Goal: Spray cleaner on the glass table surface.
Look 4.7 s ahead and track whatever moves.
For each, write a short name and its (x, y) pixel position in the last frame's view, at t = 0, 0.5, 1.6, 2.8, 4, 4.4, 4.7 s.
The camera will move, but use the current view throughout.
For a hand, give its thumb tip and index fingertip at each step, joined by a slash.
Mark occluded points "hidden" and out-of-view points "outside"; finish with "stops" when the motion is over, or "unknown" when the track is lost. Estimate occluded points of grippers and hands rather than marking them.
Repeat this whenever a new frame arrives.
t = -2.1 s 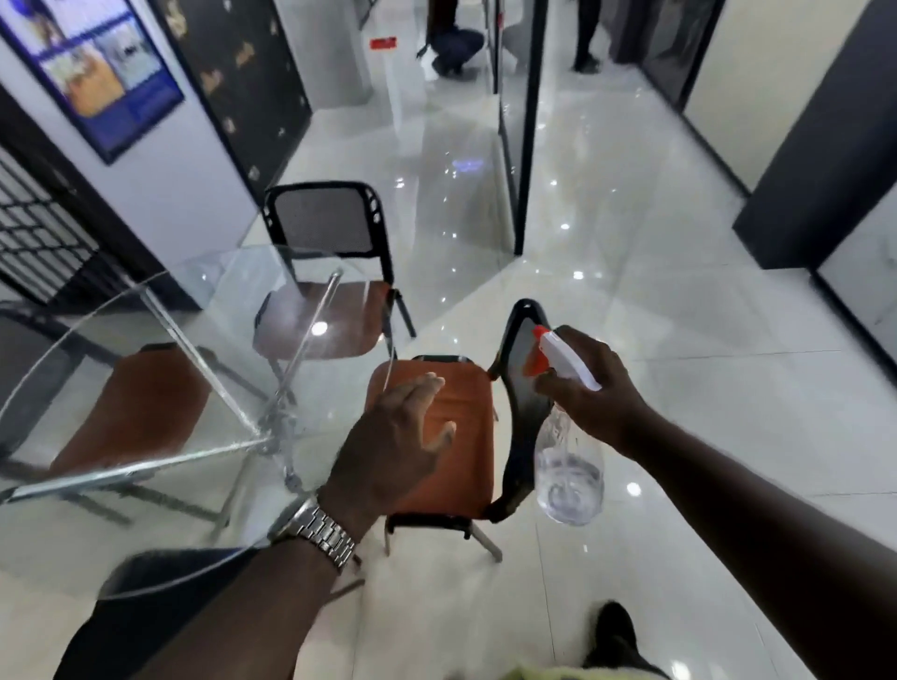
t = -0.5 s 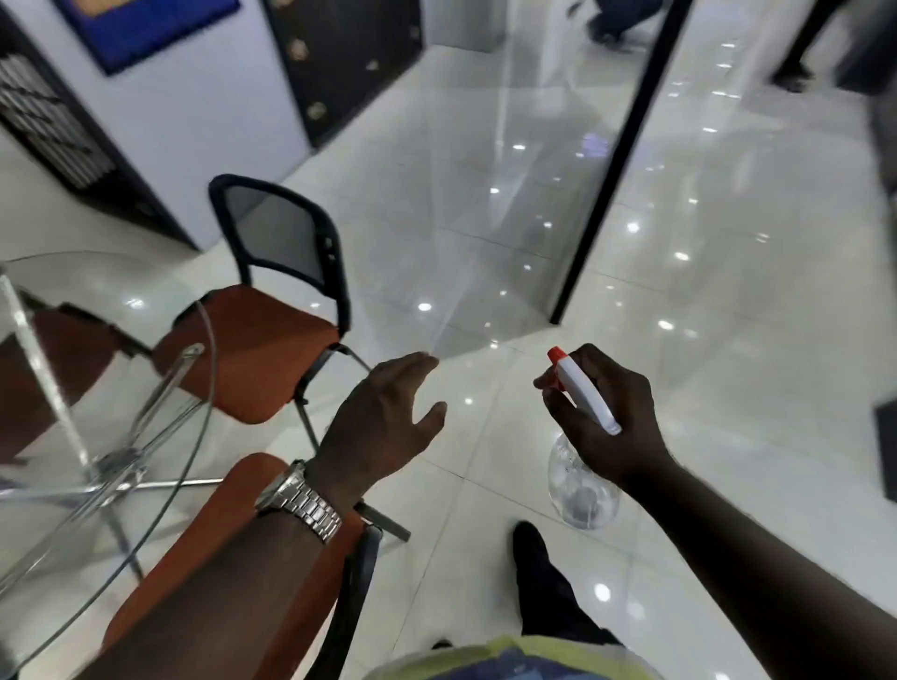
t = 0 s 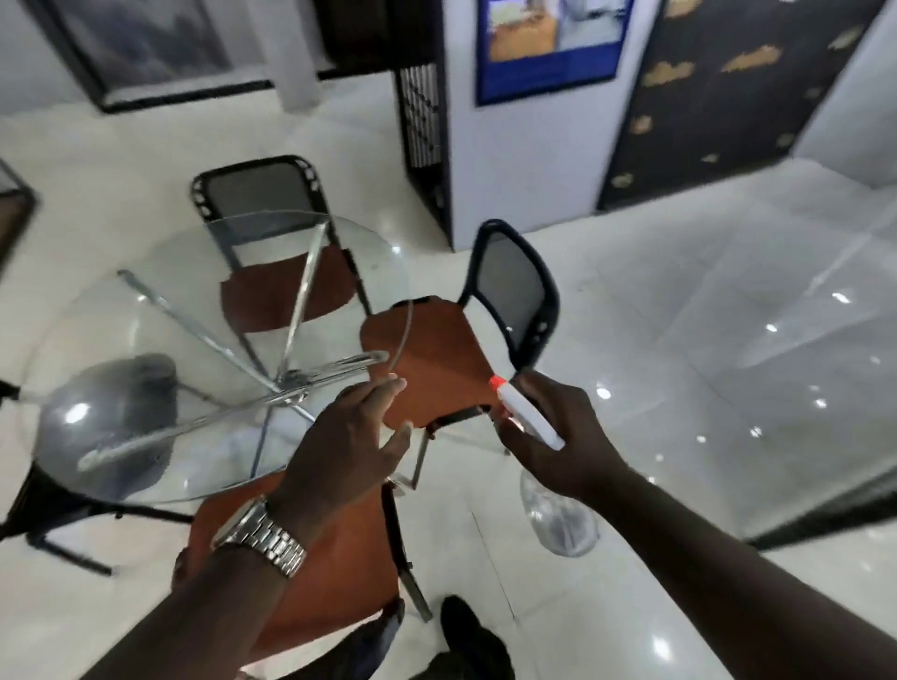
clear spray bottle with white and red trigger: (549, 477) (435, 396) (384, 402) (414, 374) (405, 298) (349, 280) (351, 287)
left hand: (400, 427)/(395, 382) (331, 415)/(308, 395) (345, 457)/(315, 437) (364, 427)/(340, 409) (351, 364)/(317, 357) (329, 351)/(295, 353) (329, 354)/(296, 355)
right hand: (501, 413)/(513, 413) (383, 372)/(388, 367) (356, 398)/(347, 390) (386, 357)/(386, 352) (356, 292)/(352, 293) (298, 278)/(296, 284) (299, 283)/(296, 288)

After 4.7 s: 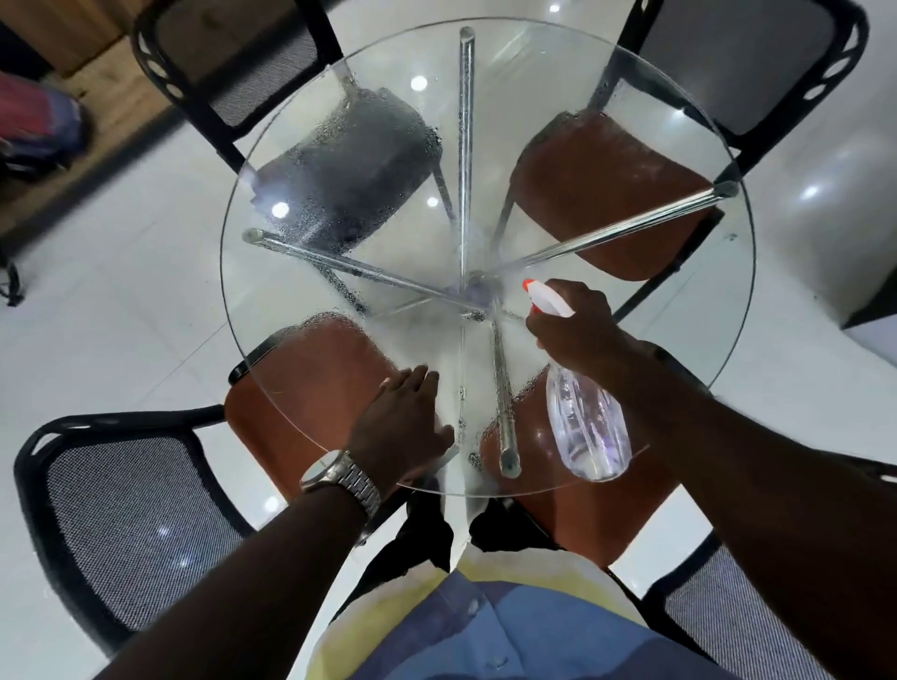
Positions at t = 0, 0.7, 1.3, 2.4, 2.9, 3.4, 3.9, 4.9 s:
clear spray bottle with white and red trigger: (577, 390) (614, 586) (619, 574) (607, 452) (520, 500) (578, 615) outside outside
left hand: (451, 426)/(434, 372) (485, 489)/(500, 423) (496, 473)/(515, 408) (478, 443)/(451, 379) (405, 480)/(391, 410) (479, 509)/(490, 424) outside outside
right hand: (531, 313)/(529, 301) (616, 507)/(622, 517) (623, 511)/(628, 519) (564, 382)/(569, 376) (477, 413)/(474, 414) (561, 517)/(567, 505) outside outside

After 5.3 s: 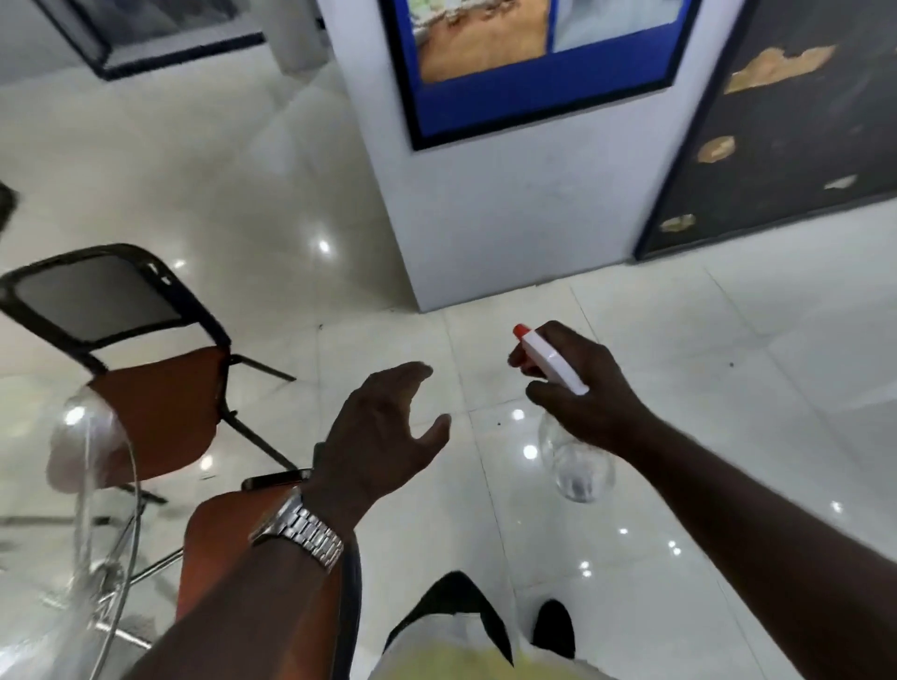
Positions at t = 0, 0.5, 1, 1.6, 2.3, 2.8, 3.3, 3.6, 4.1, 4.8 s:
clear spray bottle with white and red trigger: (569, 428) (364, 267) (225, 251) (154, 342) (124, 395) (123, 419) (116, 374) (126, 371) (96, 371) (42, 384)
left hand: (440, 412)/(421, 365) (280, 297)/(254, 277) (161, 301)/(128, 308) (133, 408)/(119, 441) (161, 449)/(110, 504) (160, 452)/(108, 505) (134, 438)/(98, 472) (137, 436)/(113, 473) (143, 433)/(110, 474) (78, 441)/(69, 470)
right hand: (527, 385)/(513, 352) (333, 262)/(317, 247) (195, 259)/(167, 252) (115, 378)/(107, 372) (99, 433)/(91, 428) (95, 458)/(87, 462) (86, 401)/(70, 411) (94, 393)/(82, 403) (51, 399)/(58, 399) outside

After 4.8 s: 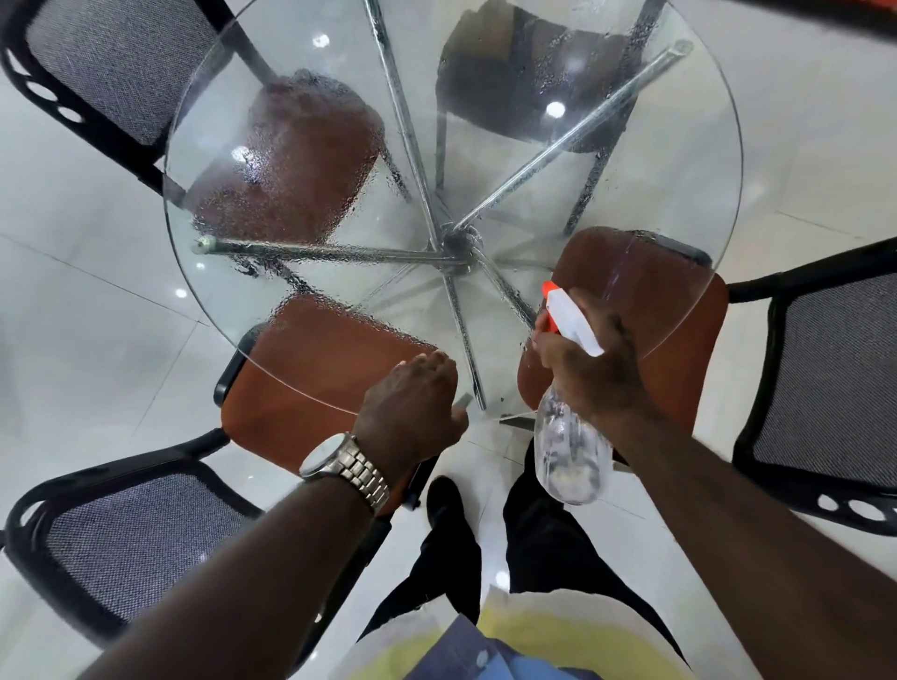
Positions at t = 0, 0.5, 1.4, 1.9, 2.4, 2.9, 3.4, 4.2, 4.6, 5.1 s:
clear spray bottle with white and red trigger: (572, 407) (581, 367) (643, 434) (679, 493) (753, 426) (760, 306) (646, 244) (613, 389) (668, 314) (738, 250)
left hand: (467, 403)/(450, 369) (480, 392)/(459, 354) (493, 405)/(473, 371) (537, 405)/(514, 363) (606, 365)/(578, 313) (590, 302)/(554, 245) (499, 321)/(450, 264) (430, 364)/(400, 291) (494, 293)/(466, 218) (573, 254)/(537, 192)
right hand: (540, 334)/(541, 326) (560, 285)/(558, 280) (625, 355)/(622, 348) (643, 415)/(634, 394) (723, 352)/(723, 349) (724, 228)/(703, 225) (597, 163)/(566, 160) (579, 304)/(570, 288) (652, 210)/(645, 202) (715, 158)/(690, 158)

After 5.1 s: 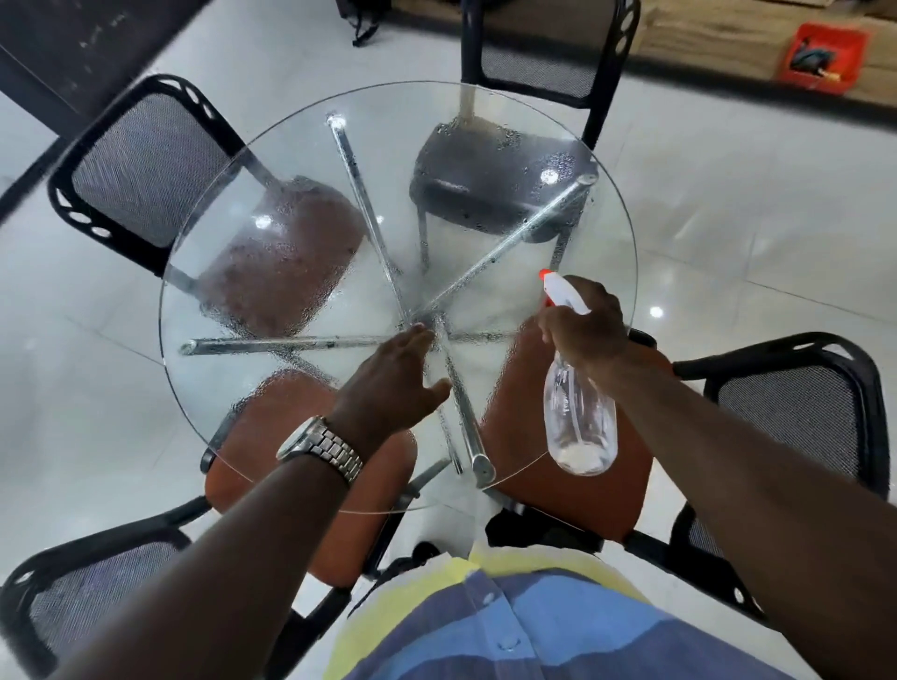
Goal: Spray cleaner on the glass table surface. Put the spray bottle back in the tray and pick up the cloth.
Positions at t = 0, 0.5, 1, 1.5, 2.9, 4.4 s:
clear spray bottle with white and red trigger: (576, 381) (602, 432) outside outside outside outside
left hand: (450, 380)/(427, 325) (488, 425)/(486, 358) outside outside outside outside
right hand: (548, 312)/(540, 305) (600, 406)/(637, 384) outside outside outside outside

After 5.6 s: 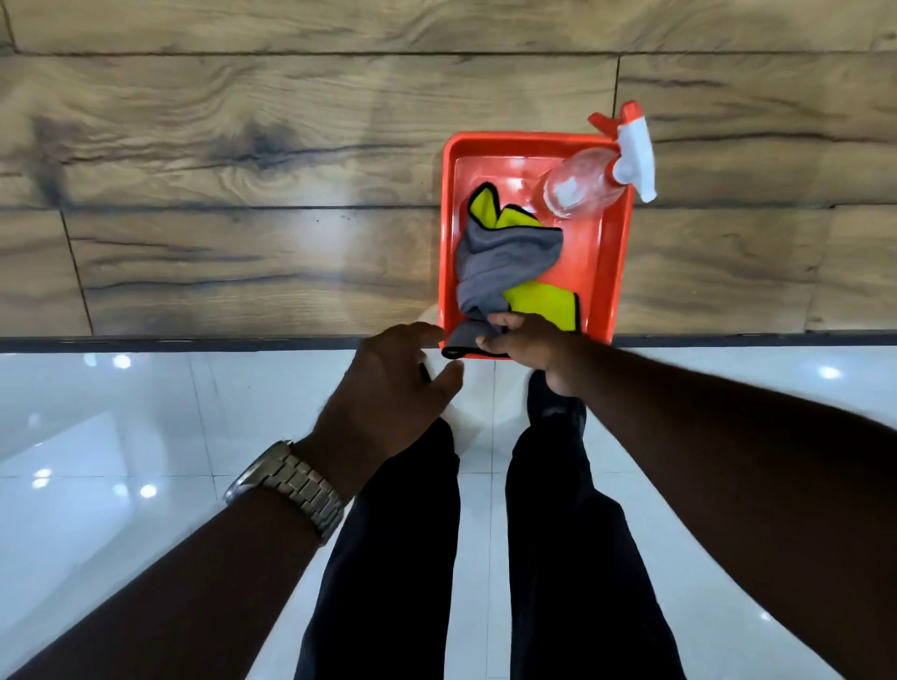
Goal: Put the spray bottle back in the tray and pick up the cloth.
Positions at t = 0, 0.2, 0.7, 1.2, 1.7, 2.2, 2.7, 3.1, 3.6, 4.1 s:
left hand: (456, 365)/(447, 337) (446, 400)/(434, 359) unknown
right hand: (478, 341)/(489, 321) (530, 354)/(528, 322) unknown

